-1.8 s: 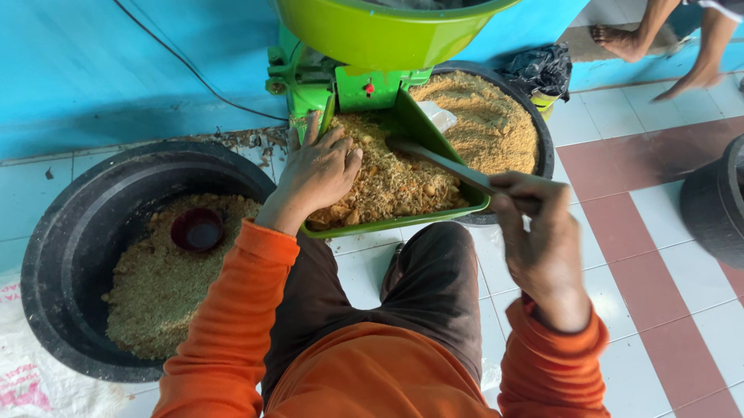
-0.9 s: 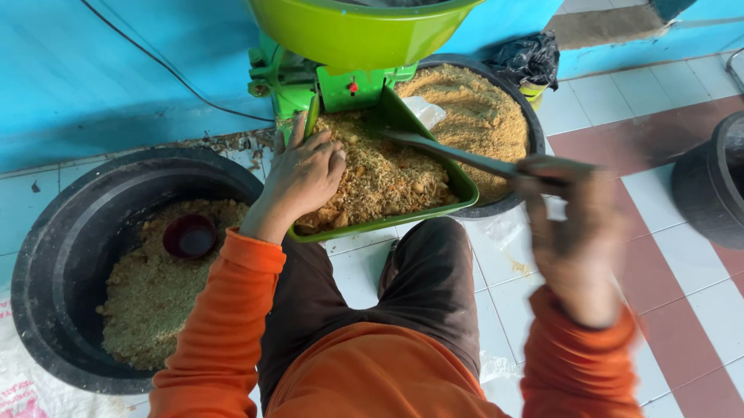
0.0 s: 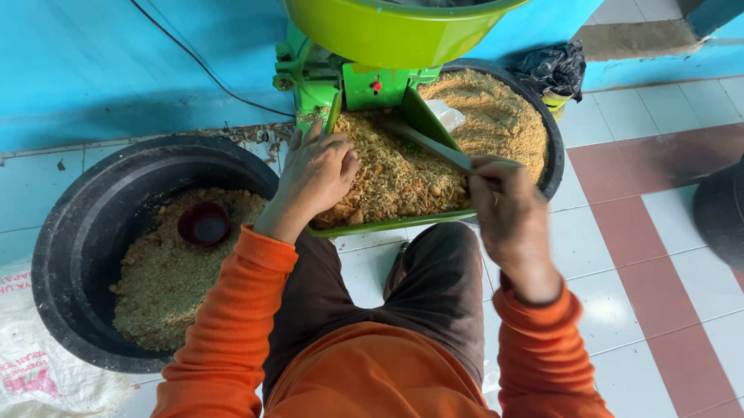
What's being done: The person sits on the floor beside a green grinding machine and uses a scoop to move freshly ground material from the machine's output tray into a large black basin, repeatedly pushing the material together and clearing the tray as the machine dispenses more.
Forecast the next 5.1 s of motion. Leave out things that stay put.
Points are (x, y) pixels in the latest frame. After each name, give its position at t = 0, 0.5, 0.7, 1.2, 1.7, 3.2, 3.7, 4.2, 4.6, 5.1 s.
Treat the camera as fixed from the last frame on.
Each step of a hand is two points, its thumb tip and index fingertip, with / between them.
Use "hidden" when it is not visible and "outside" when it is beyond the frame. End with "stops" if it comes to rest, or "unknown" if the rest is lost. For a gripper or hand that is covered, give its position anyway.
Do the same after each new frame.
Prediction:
long flat wooden spatula: (439, 150) (445, 143) (459, 159) (412, 154) (398, 148) (401, 142) (438, 155) (417, 152) (438, 148) (413, 156)
left hand: (352, 157)/(349, 147) (355, 156)/(346, 155) (355, 157)/(347, 154) (351, 161)/(345, 157) (348, 159)/(343, 153) (349, 179)/(345, 158) (350, 179)/(349, 161) (350, 178)/(346, 163) stops
right hand: (474, 180)/(484, 175) (505, 177)/(515, 170) (528, 173)/(543, 168) (441, 182)/(449, 176) (418, 184)/(426, 179) (426, 176)/(433, 169) (490, 184)/(502, 181) (446, 185)/(455, 178) (470, 180)/(478, 174) (450, 184)/(455, 179)

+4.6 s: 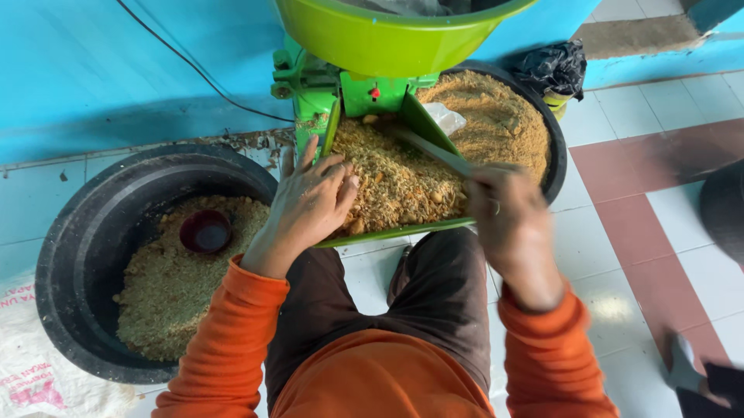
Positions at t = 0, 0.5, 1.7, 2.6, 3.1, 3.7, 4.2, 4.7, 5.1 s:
long flat wooden spatula: (438, 153) (413, 161) (412, 143) (473, 163) (426, 150) (482, 160) (405, 153) (437, 151) (410, 157)
left hand: (352, 182)/(346, 168) (348, 184)/(344, 172) (332, 177)/(345, 174) (358, 137)/(349, 138) (369, 186)/(343, 174) (382, 156)/(353, 165) (356, 173)/(343, 174) (360, 176)/(348, 170) (360, 177)/(350, 171)
right hand: (471, 185)/(480, 178) (451, 189)/(457, 184) (433, 173)/(436, 166) (515, 189)/(524, 180) (457, 186)/(468, 182) (538, 186)/(551, 182) (445, 186)/(449, 179) (481, 173)/(483, 167) (452, 183)/(454, 174)

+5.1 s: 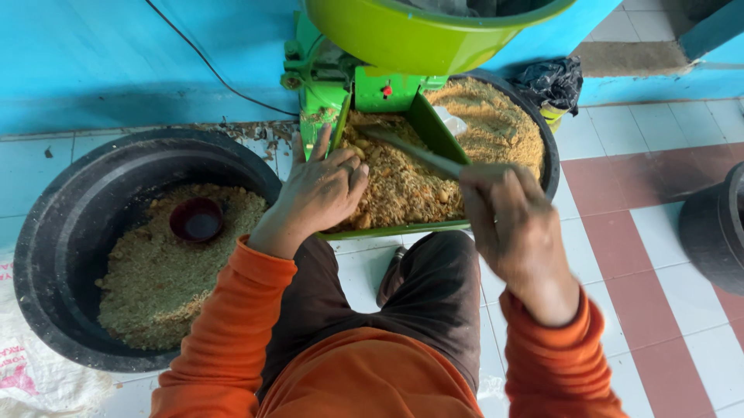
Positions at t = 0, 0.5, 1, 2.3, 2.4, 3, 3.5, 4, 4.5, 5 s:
long flat wooden spatula: (421, 156) (411, 147) (415, 162) (429, 150) (429, 155) (470, 188) (479, 189) (432, 150) (462, 175) (408, 153)
left hand: (363, 174)/(353, 167) (361, 175)/(353, 169) (359, 176)/(352, 166) (359, 174)/(353, 166) (358, 176)/(353, 166) (374, 192)/(366, 170) (371, 198)/(370, 174) (367, 195)/(367, 180) (385, 188)/(377, 175) (365, 188)/(366, 173)
right hand: (460, 184)/(463, 176) (436, 189)/(436, 178) (443, 195)/(449, 187) (455, 192)/(459, 184) (451, 193)/(460, 186) (502, 227)/(532, 222) (520, 220)/(547, 220) (452, 187)/(464, 180) (495, 203)/(509, 198) (426, 192)/(430, 185)

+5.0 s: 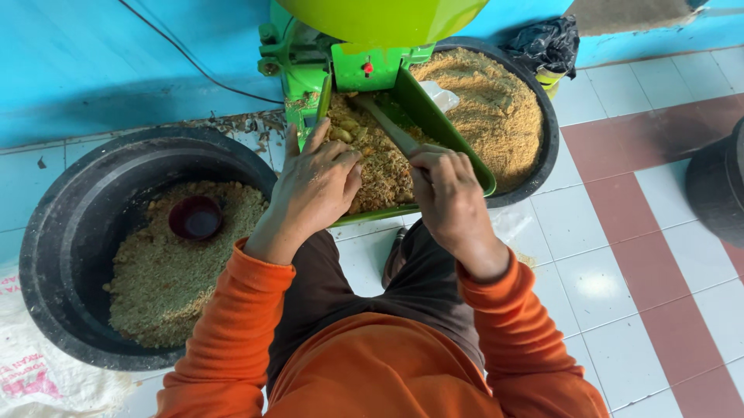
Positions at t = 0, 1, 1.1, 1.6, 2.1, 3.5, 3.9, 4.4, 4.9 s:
long flat wooden spatula: (395, 132) (429, 133) (415, 130) (419, 136) (398, 140) (466, 164) (410, 125) (411, 135) (502, 137)
left hand: (356, 172)/(356, 157) (355, 175)/(357, 158) (355, 175)/(357, 158) (356, 148)/(343, 140) (339, 133)/(346, 131) (361, 99)/(357, 99) (366, 171)/(361, 159) (359, 171)/(359, 160) (381, 187)/(392, 173)
right hand: (417, 171)/(420, 164) (462, 167)/(467, 162) (443, 168)/(448, 163) (463, 162)/(469, 157) (422, 171)/(424, 163) (506, 200)/(518, 192) (427, 161)/(430, 151) (445, 166)/(446, 155) (582, 173)/(589, 166)

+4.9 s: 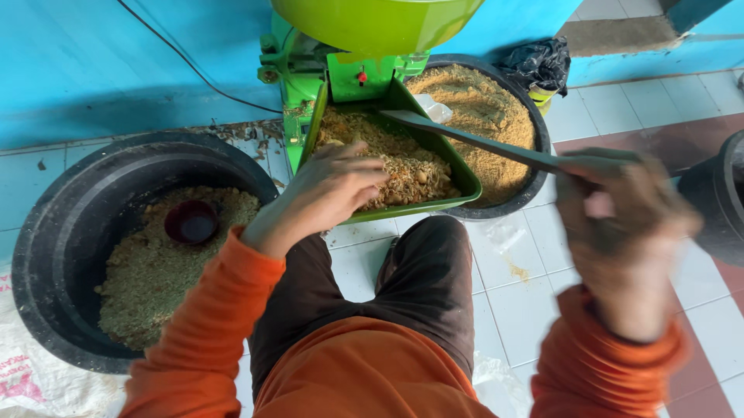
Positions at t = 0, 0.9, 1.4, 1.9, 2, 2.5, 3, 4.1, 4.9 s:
long flat wooden spatula: (488, 145) (475, 173) (426, 137) (400, 138) (393, 138) (470, 164) (403, 135) (469, 168) (400, 134)
left hand: (374, 194)/(385, 180) (363, 191)/(367, 173) (359, 187)/(356, 173) stops
right hand: (564, 181)/(570, 174) (546, 196)/(567, 193) (471, 160)/(484, 152) (427, 182)/(432, 174) (422, 180)/(426, 172) (525, 195)/(532, 182) (431, 175)/(433, 169) (526, 200)/(539, 189) (419, 168)/(422, 164)

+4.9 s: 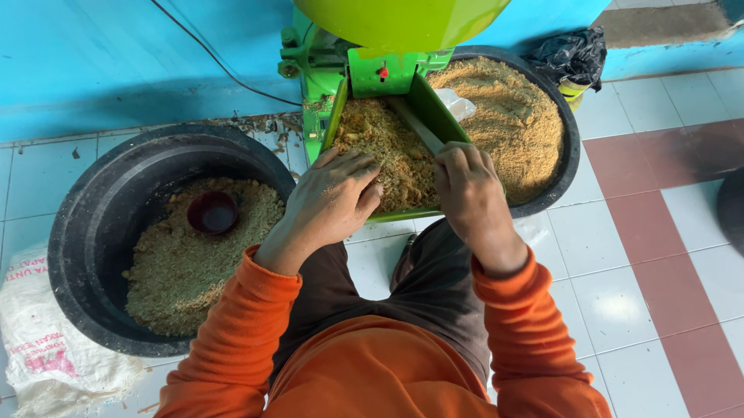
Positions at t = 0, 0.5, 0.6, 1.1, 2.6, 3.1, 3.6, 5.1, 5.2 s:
long flat wooden spatula: (422, 130) (534, 160) (548, 171) (517, 177) (445, 141) (449, 144) (451, 154) (439, 128) (463, 142)
right hand: (441, 166)/(444, 162) (613, 190)/(620, 185) (623, 198)/(633, 188) (565, 204)/(578, 189) (488, 186)/(486, 172) (486, 190)/(487, 178) (481, 195)/(483, 183) (470, 161)/(470, 152) (511, 177)/(509, 165)

